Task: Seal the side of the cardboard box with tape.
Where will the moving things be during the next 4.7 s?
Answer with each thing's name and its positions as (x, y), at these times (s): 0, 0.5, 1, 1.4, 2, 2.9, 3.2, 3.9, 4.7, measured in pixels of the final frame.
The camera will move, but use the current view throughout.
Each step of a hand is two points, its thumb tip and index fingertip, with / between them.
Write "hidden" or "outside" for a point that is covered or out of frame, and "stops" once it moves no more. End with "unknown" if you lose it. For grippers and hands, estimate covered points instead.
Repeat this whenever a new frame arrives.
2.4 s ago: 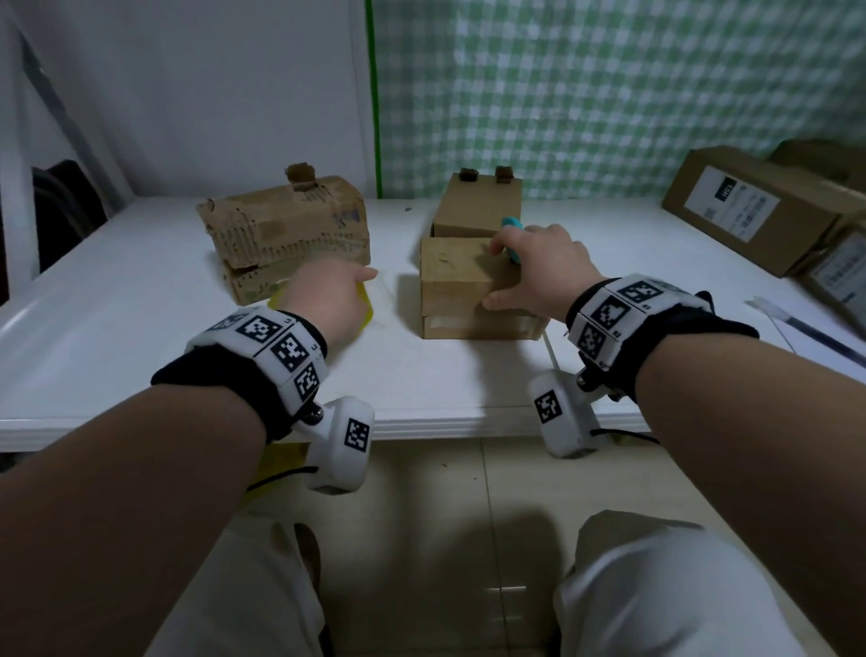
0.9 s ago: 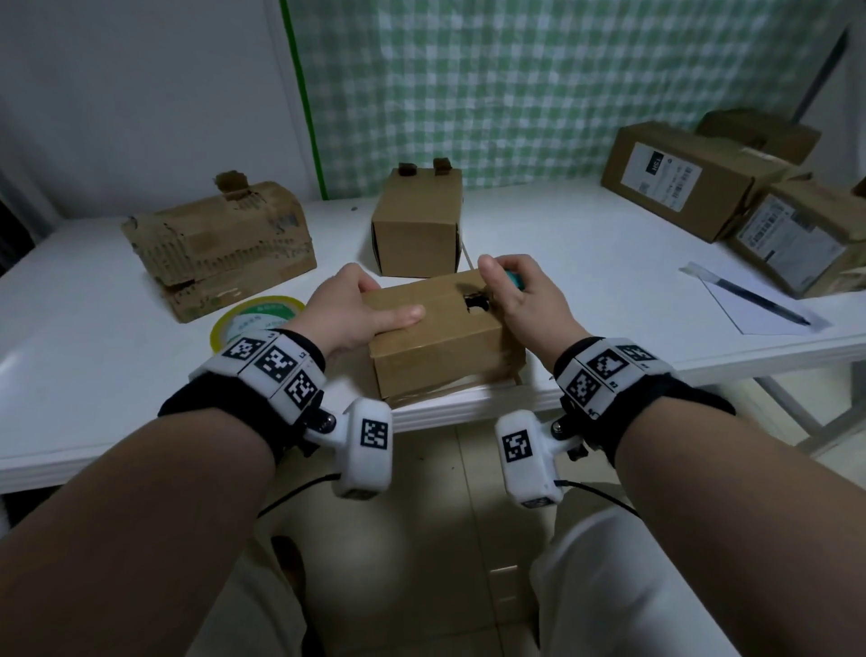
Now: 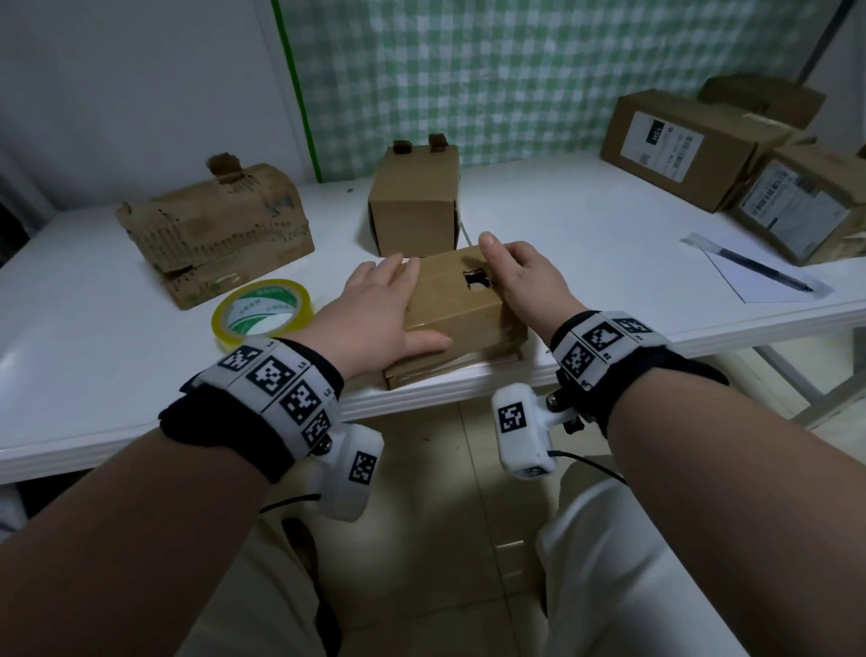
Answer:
small plain cardboard box: (453, 318) (451, 315) (441, 307) (448, 305) (441, 323) (433, 341) (443, 339) stops
small teal cutter: hidden hidden hidden hidden (464, 259) (428, 243) (429, 242) (431, 247) (441, 248)
left hand: (451, 339)/(416, 256) (425, 356)/(426, 255) (392, 345)/(432, 244) (403, 297)/(447, 273) (426, 301)/(441, 295) (399, 297)/(384, 306) (398, 281)/(393, 285) (402, 295)/(415, 285) (401, 290)/(409, 285)
right hand: (484, 233)/(486, 257) (487, 227)/(486, 254) (494, 230)/(484, 243) (477, 291)/(509, 297) (456, 293)/(436, 286) (403, 291)/(401, 274) (406, 293)/(407, 275) (415, 284)/(416, 285) (425, 280)/(414, 282)

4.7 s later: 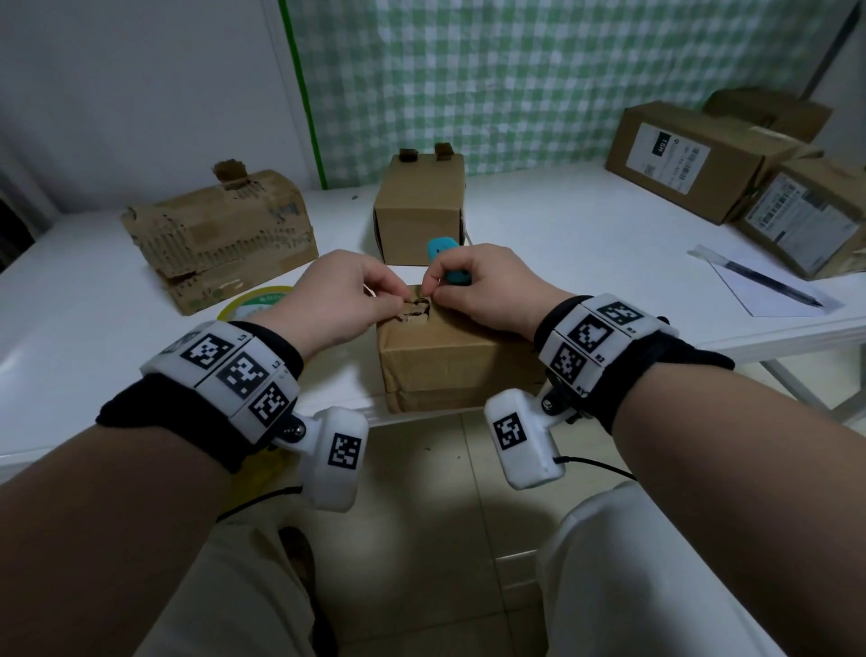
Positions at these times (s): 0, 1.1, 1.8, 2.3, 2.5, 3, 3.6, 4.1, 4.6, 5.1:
small teal cutter: (447, 257) (440, 259) (447, 255) (449, 254) (446, 250) (393, 268) (388, 280) (384, 272) (386, 281) (407, 290)
left hand: (405, 299)/(414, 295) (415, 313)/(417, 307) (421, 316)/(408, 272) (421, 327)/(420, 282) (429, 338)/(419, 284) (444, 348)/(439, 294) (431, 350)/(434, 302) (439, 351)/(438, 304) (431, 352)/(433, 305) (438, 350)/(430, 298)
right hand: (431, 290)/(419, 292) (416, 314)/(420, 308) (424, 304)/(420, 296) (429, 304)/(423, 295) (428, 299)/(426, 295) (410, 299)/(400, 292) (409, 302)/(404, 297) (405, 300)/(397, 293) (407, 303)/(402, 295) (424, 313)/(415, 315)

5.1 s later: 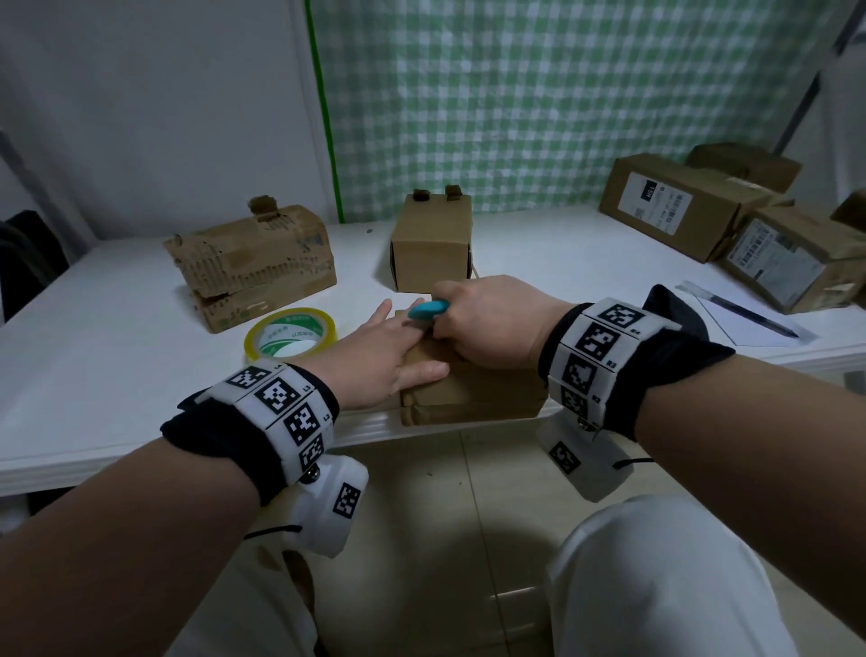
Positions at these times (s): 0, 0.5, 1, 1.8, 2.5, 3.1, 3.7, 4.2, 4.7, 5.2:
small plain cardboard box: (471, 375) (477, 363) (463, 344) (448, 346) (436, 348) (427, 323) (434, 326) (434, 326) (445, 323) (485, 334)
yellow tape roll: (290, 337) (290, 337) (290, 337) (290, 337) (290, 337) (291, 344) (339, 262) (520, 269) (539, 296) (544, 295)
small teal cutter: (428, 310) (513, 259) (540, 306) (527, 355) hidden hidden (524, 351) stops
left hand: (452, 364)/(443, 320) (456, 369)/(445, 292) (451, 356)/(413, 290) (429, 321)/(397, 305) (424, 316)/(406, 342) (329, 351)/(330, 300) (343, 252)/(315, 173) (400, 256)/(405, 225) (400, 321)/(412, 265) (482, 222)/(467, 246)
right hand: (439, 332)/(430, 335) (514, 280)/(482, 275) (554, 316)/(529, 298) (521, 308)/(511, 321) (431, 367)/(437, 290) (486, 327)/(453, 278) (426, 257)/(427, 265) (526, 201)/(510, 220) (550, 241)/(534, 261) (550, 241)/(537, 274)

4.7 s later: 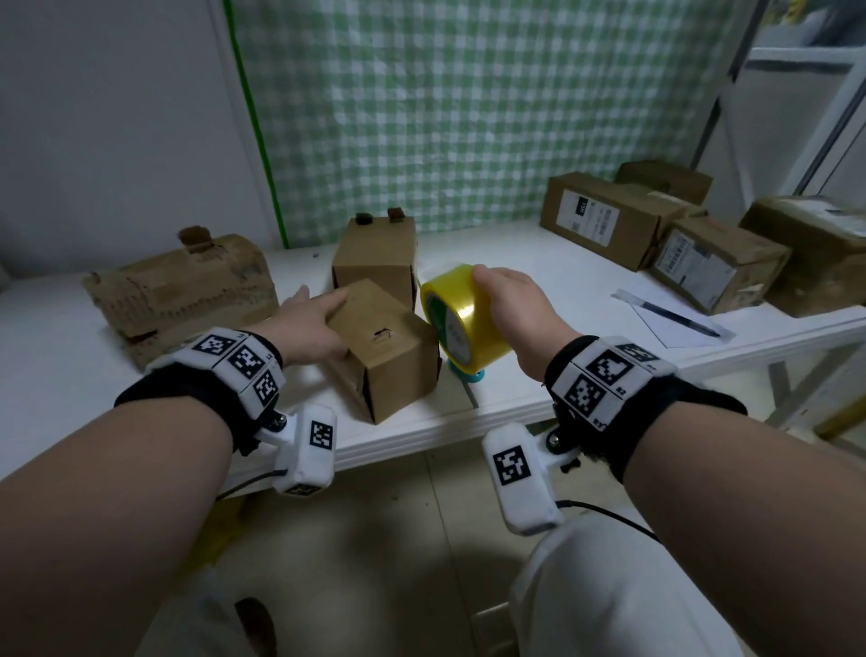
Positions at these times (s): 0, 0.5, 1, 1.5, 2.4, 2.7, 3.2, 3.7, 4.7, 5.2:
small plain cardboard box: (383, 348) (400, 364) (400, 364) (400, 364) (400, 364) (400, 364) (400, 364) (400, 364) (382, 353) (386, 351)
yellow tape roll: (465, 318) (468, 317) (486, 322) (480, 331) (498, 351) (487, 356) (485, 378) (471, 394) (470, 421) (469, 429)
left hand: (342, 347)/(352, 290) (411, 247)/(402, 270) (434, 277)/(435, 284) (428, 310)/(435, 303) (448, 296)/(441, 294) (419, 288)/(424, 299) (420, 288)/(407, 311) (372, 280)/(359, 307) (370, 299)/(355, 319) (376, 307)/(357, 319)
right hand: (478, 262)/(466, 282) (476, 263)/(469, 294) (493, 257)/(485, 289) (483, 274)/(489, 315) (483, 285)/(492, 320) (473, 272)/(486, 312) (469, 300)/(470, 333) (433, 322)/(455, 358) (437, 348)/(458, 379) (444, 351)/(451, 375)

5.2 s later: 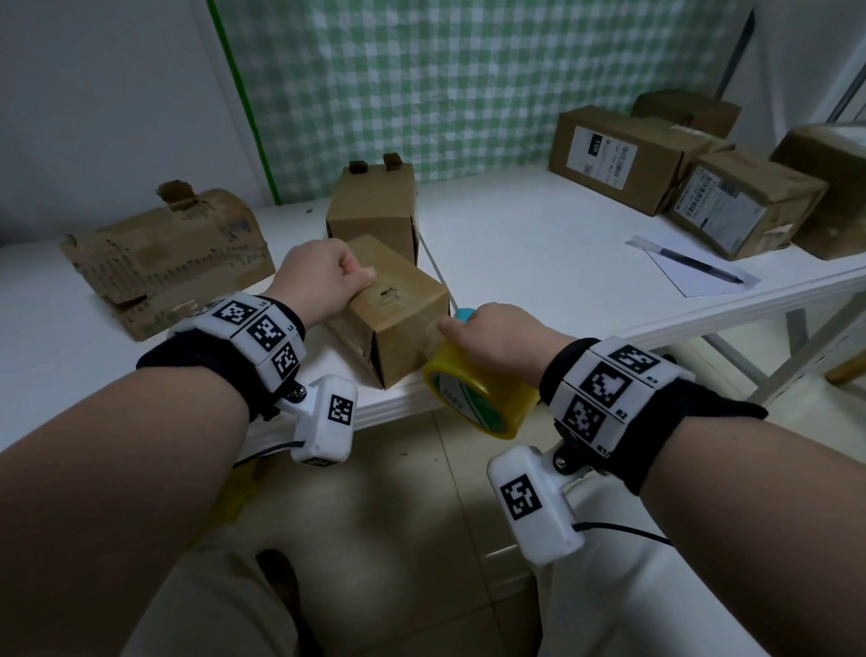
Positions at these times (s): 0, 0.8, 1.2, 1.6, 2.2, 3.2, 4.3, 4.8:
small plain cardboard box: (387, 309) (380, 310) (382, 313) (390, 316) (390, 309) (406, 300) (388, 304) (390, 307)
yellow tape roll: (479, 387) (473, 392) (471, 394) (450, 406) (437, 406) (437, 406) (431, 402) (419, 415)
small teal cutter: (464, 316) (464, 316) (464, 316) (464, 316) (471, 322) (468, 281) (426, 284) (428, 277)
left hand: (375, 263)/(356, 276) (423, 358)/(401, 270) (406, 365)/(415, 269) (396, 349)/(423, 275) (390, 341)/(423, 275) (382, 320)/(402, 269) (417, 358)/(422, 363) (414, 365)/(422, 365)
right hand: (450, 307)/(458, 332) (438, 326)/(449, 346) (441, 327)/(447, 345) (434, 337)/(437, 363) (492, 333)/(464, 303) (469, 281)/(448, 250) (401, 307)/(404, 278) (405, 291)/(406, 269)

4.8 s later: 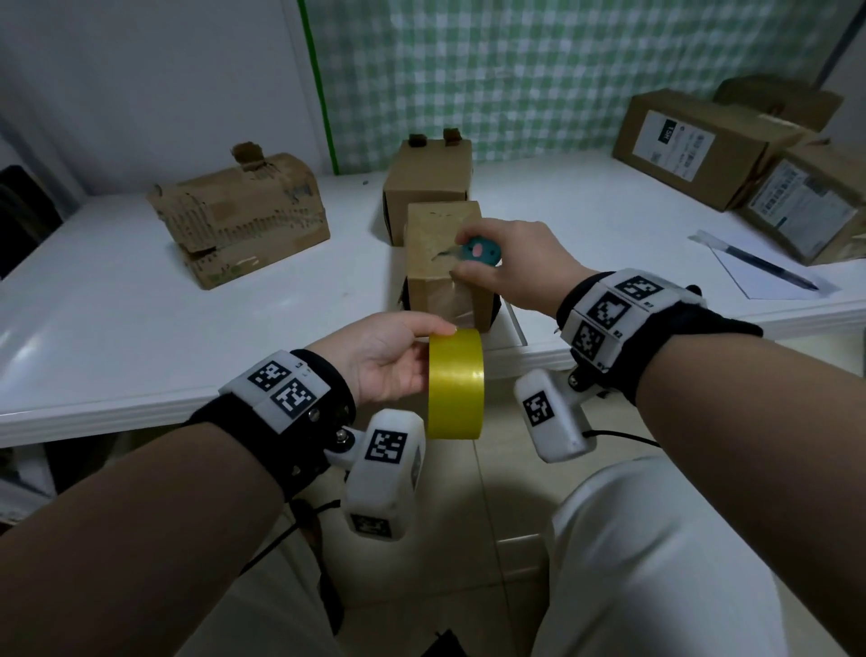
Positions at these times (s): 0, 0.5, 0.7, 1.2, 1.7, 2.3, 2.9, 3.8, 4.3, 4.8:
yellow tape roll: (456, 383) (461, 360) (453, 363) (444, 376) (438, 376) (441, 377) (439, 376) (429, 377) (416, 381) (408, 376)
small teal cutter: (479, 251) (457, 293) (449, 296) (442, 307) (459, 263) (461, 287) (451, 293) (462, 227) (448, 223) (451, 227)
left hand: (457, 335)/(464, 336) (457, 310)/(470, 310) (454, 310)/(470, 305) (450, 320)/(465, 320) (447, 321)/(457, 326) (449, 322)/(459, 327) (445, 319)/(459, 324) (442, 323)/(444, 327) (437, 326)/(443, 329) (434, 322)/(438, 327)
right hand: (455, 262)/(458, 241) (452, 265)/(443, 267) (442, 290)/(443, 280) (453, 311)/(436, 299) (459, 268)/(452, 258) (455, 287)/(455, 279) (449, 291)/(451, 285) (472, 222)/(446, 212) (420, 282)/(451, 255) (422, 292)/(451, 256)

